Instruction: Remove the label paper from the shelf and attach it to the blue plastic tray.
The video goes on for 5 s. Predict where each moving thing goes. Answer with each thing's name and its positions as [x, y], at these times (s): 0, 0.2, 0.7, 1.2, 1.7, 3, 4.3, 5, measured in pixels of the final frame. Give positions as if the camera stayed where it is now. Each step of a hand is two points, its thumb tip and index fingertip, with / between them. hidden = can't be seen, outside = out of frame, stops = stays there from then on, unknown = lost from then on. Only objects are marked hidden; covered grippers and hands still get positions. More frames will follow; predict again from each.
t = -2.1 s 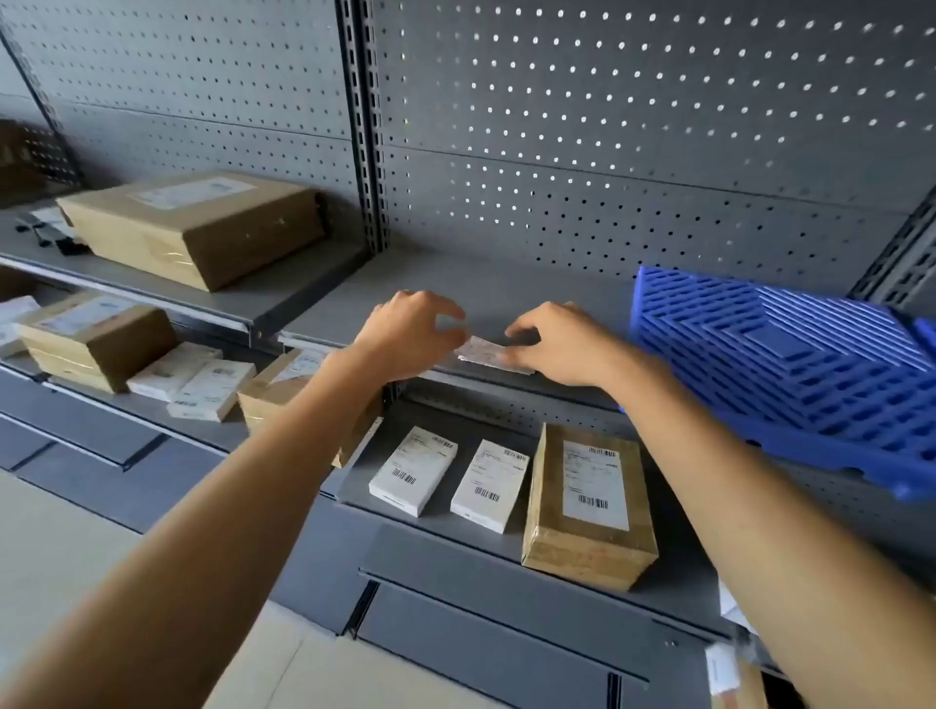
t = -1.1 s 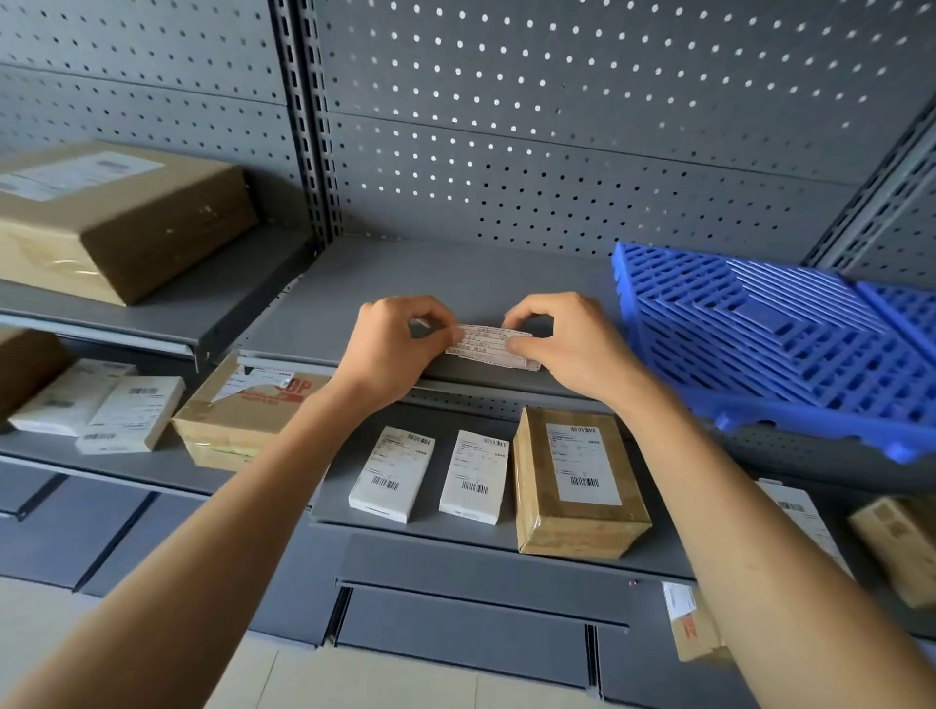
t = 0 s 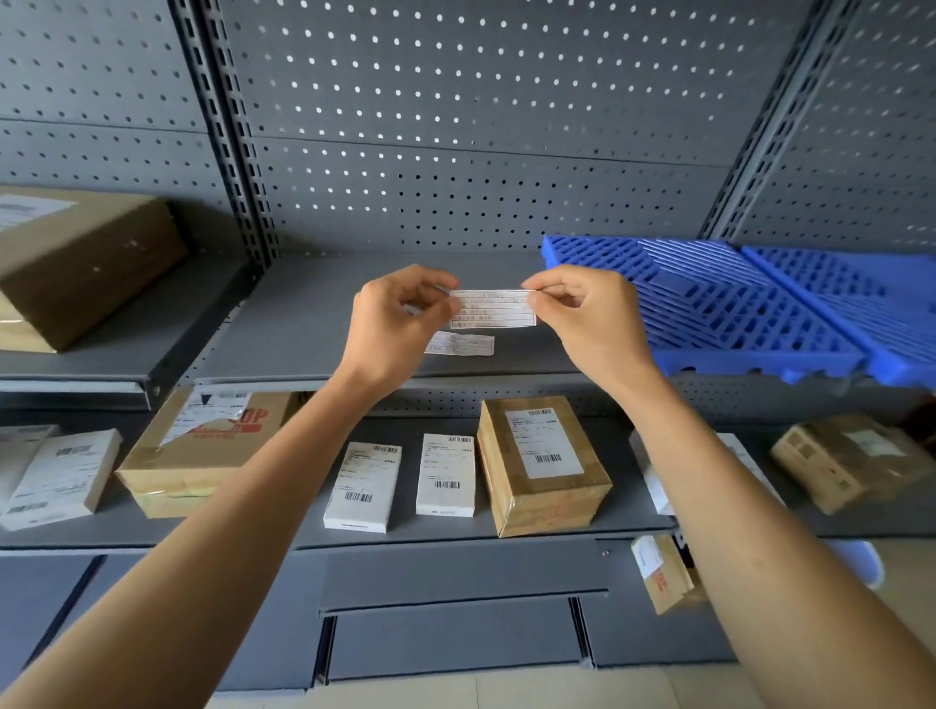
white paper label: [491, 308] [532, 308] [703, 307] [740, 328] [724, 337] stops
white paper label: [461, 344] [461, 344] [461, 344] [461, 344] [461, 344] [461, 344] [453, 340] [465, 317]
left hand: [457, 300]/[456, 287] [495, 298]/[498, 287] [656, 301]/[664, 291] [693, 316]/[706, 305] [678, 328]/[693, 318] [506, 313]/[515, 307] [435, 334]/[421, 315] [428, 308]/[431, 306]
right hand: [537, 296]/[525, 284] [584, 303]/[569, 291] [752, 297]/[736, 286] [781, 319]/[769, 316] [759, 325]/[741, 322] [568, 314]/[553, 288] [475, 340]/[475, 332] [501, 300]/[491, 302]

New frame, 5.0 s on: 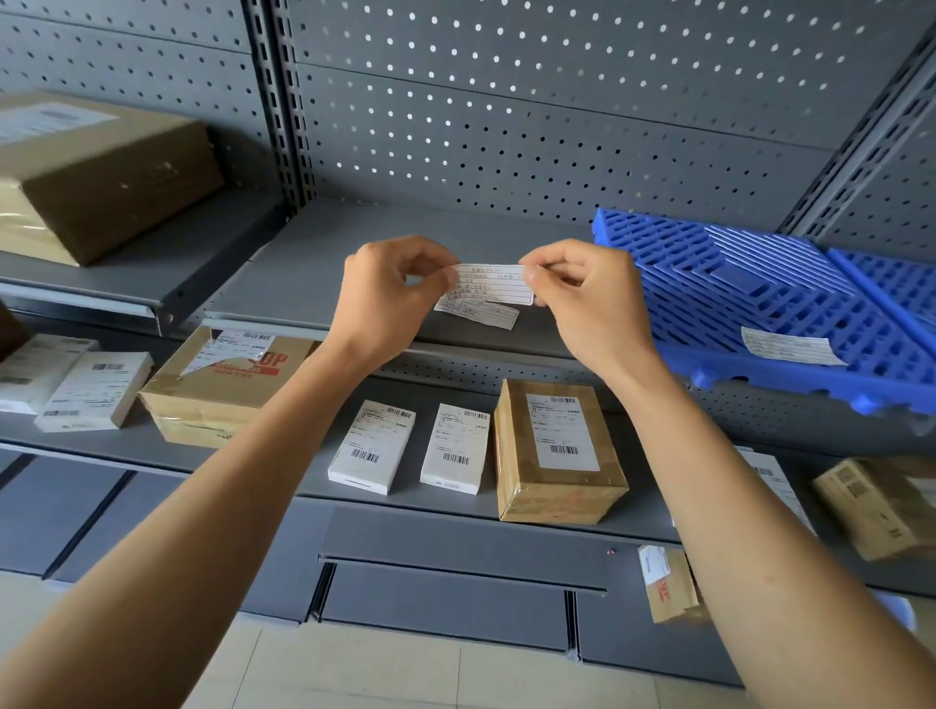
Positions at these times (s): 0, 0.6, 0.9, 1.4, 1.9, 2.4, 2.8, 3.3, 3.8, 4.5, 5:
white paper label: [490, 284] [684, 291] [915, 337] outside outside outside outside stops
left hand: [452, 268]/[455, 267] [632, 269]/[640, 264] [850, 305]/[864, 302] outside outside outside outside outside outside [782, 452]/[763, 427] [501, 412]/[503, 385]
right hand: [533, 270]/[522, 270] [752, 295]/[730, 275] outside outside outside outside outside outside outside [842, 410]/[818, 383] [581, 378]/[560, 355]

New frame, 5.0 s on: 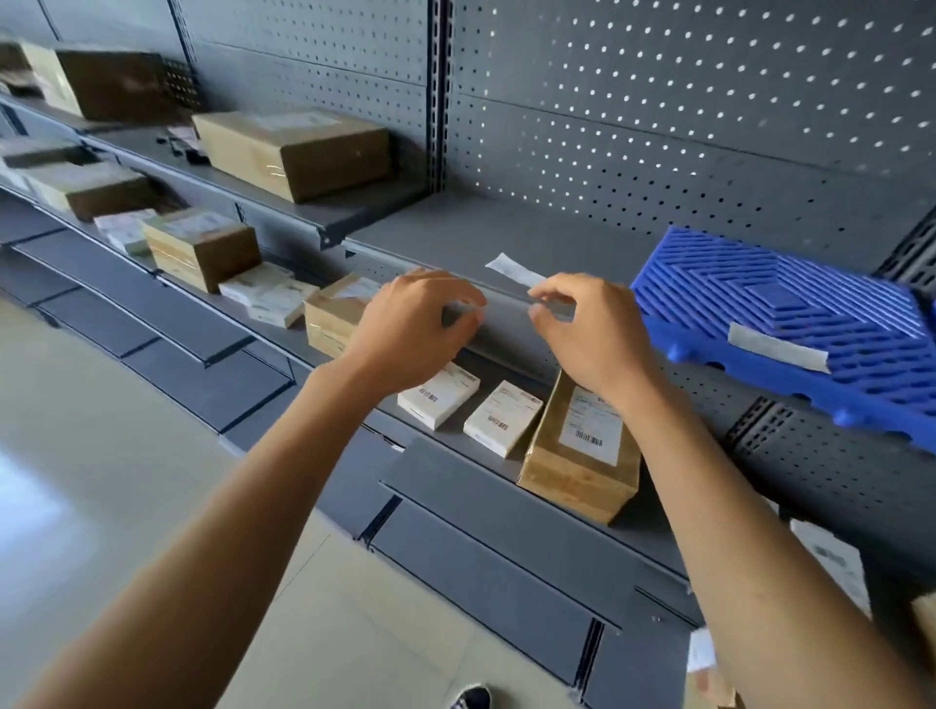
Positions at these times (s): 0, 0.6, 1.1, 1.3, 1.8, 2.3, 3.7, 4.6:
white paper label: [515, 270] [521, 272] [518, 269] [514, 270] [522, 261] [613, 306] hidden outside
left hand: [473, 306]/[485, 293] [502, 245]/[510, 238] [501, 263]/[509, 252] [493, 255]/[500, 252] [501, 241]/[506, 242] [595, 283]/[601, 280] unknown
right hand: [540, 301]/[534, 287] [527, 266]/[535, 258] [527, 273]/[542, 278] [526, 272]/[539, 266] [545, 274]/[551, 251] [661, 330]/[662, 310] unknown

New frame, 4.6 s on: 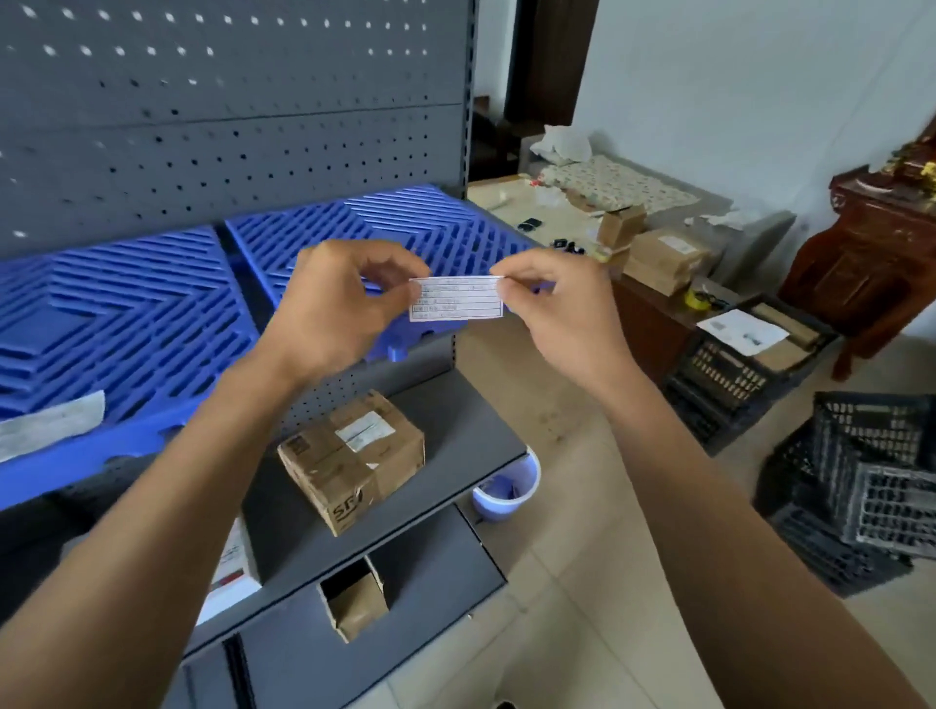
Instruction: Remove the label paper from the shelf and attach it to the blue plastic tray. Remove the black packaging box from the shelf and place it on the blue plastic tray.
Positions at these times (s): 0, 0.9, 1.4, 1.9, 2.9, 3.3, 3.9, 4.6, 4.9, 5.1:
white paper label: [456, 298] [435, 291] [437, 291] [418, 296] hidden hidden hidden hidden hidden hidden
left hand: [415, 285]/[426, 283] [387, 292]/[398, 277] [388, 281]/[392, 276] [347, 279]/[336, 263] unknown
right hand: [508, 284]/[493, 274] [465, 269]/[453, 262] [466, 261]/[454, 263] [412, 242]/[393, 233] unknown

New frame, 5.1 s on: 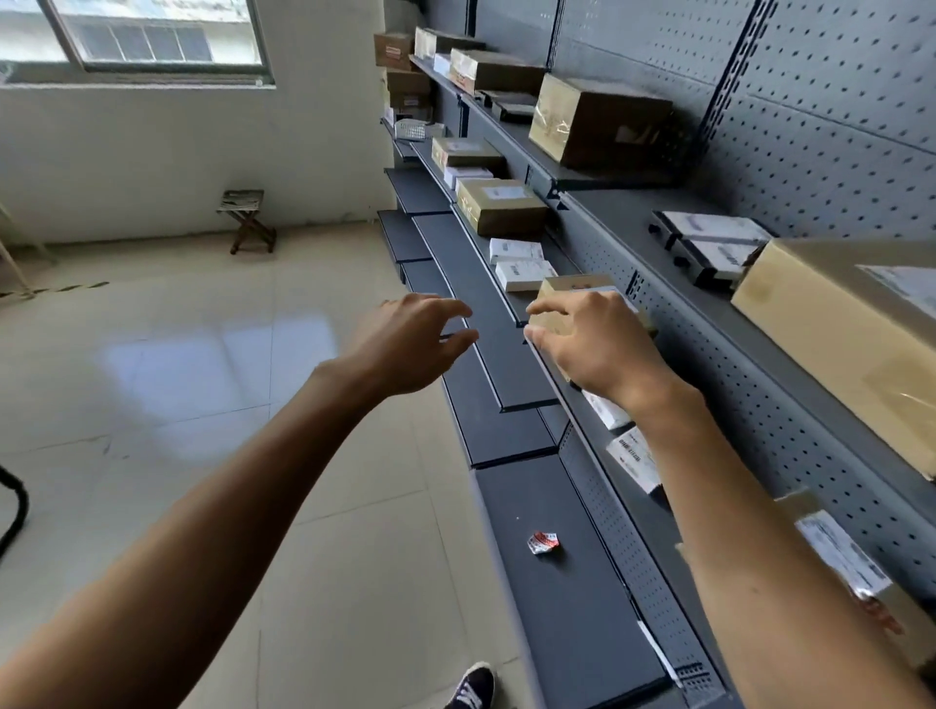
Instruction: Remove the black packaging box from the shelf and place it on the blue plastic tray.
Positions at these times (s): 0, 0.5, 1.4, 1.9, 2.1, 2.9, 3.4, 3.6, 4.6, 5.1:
black box with white shipping label: [712, 228] [712, 228] [698, 202] [661, 194] [657, 196] [635, 189] [629, 151] [648, 168] hidden hidden
black box with white shipping label: [720, 259] [720, 259] [729, 229] [691, 218] [681, 218] [676, 227] [669, 192] [691, 218] hidden hidden
left hand: [478, 331]/[472, 311] [574, 229]/[575, 206] [676, 227]/[695, 225] [652, 224]/[649, 222] [645, 231]/[657, 216] [618, 221]/[640, 213] [604, 203]/[629, 183] [617, 224]/[644, 202] unknown
right hand: [526, 326]/[528, 309] [610, 235]/[614, 214] [674, 262]/[699, 257] [647, 251]/[667, 249] [643, 249]/[675, 243] [646, 265]/[681, 250] [630, 241]/[671, 221] [641, 272]/[685, 248] unknown

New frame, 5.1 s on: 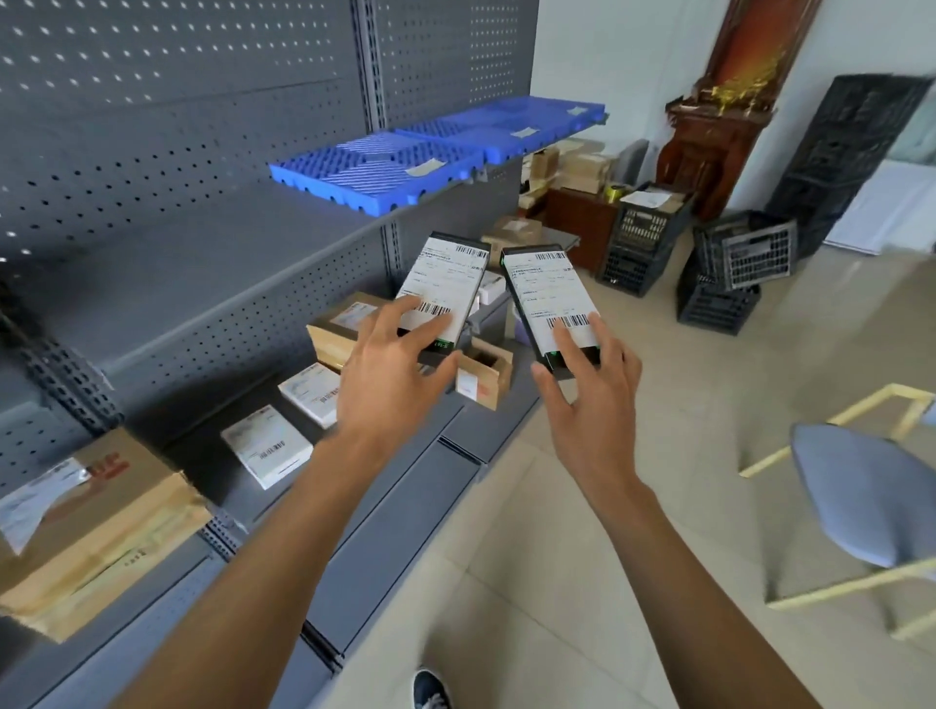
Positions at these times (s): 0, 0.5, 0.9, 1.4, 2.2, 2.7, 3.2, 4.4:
black box with white shipping label: [440, 289] [481, 202] [500, 161] [428, 128] [357, 130] [388, 115] [399, 121] hidden
black box with white shipping label: [553, 304] [571, 227] [570, 180] [487, 127] [411, 121] [438, 111] [446, 117] hidden
left hand: [453, 353]/[441, 317] [490, 251]/[481, 221] [506, 202]/[498, 179] [435, 162]/[421, 147] [355, 163]/[346, 149] [388, 152]/[378, 137] [412, 182]/[386, 176] outside
right hand: [540, 367]/[559, 325] [560, 278]/[576, 248] [566, 222]/[576, 197] [490, 167]/[489, 145] [411, 149]/[408, 133] [434, 138]/[426, 139] [439, 164]/[428, 157] outside

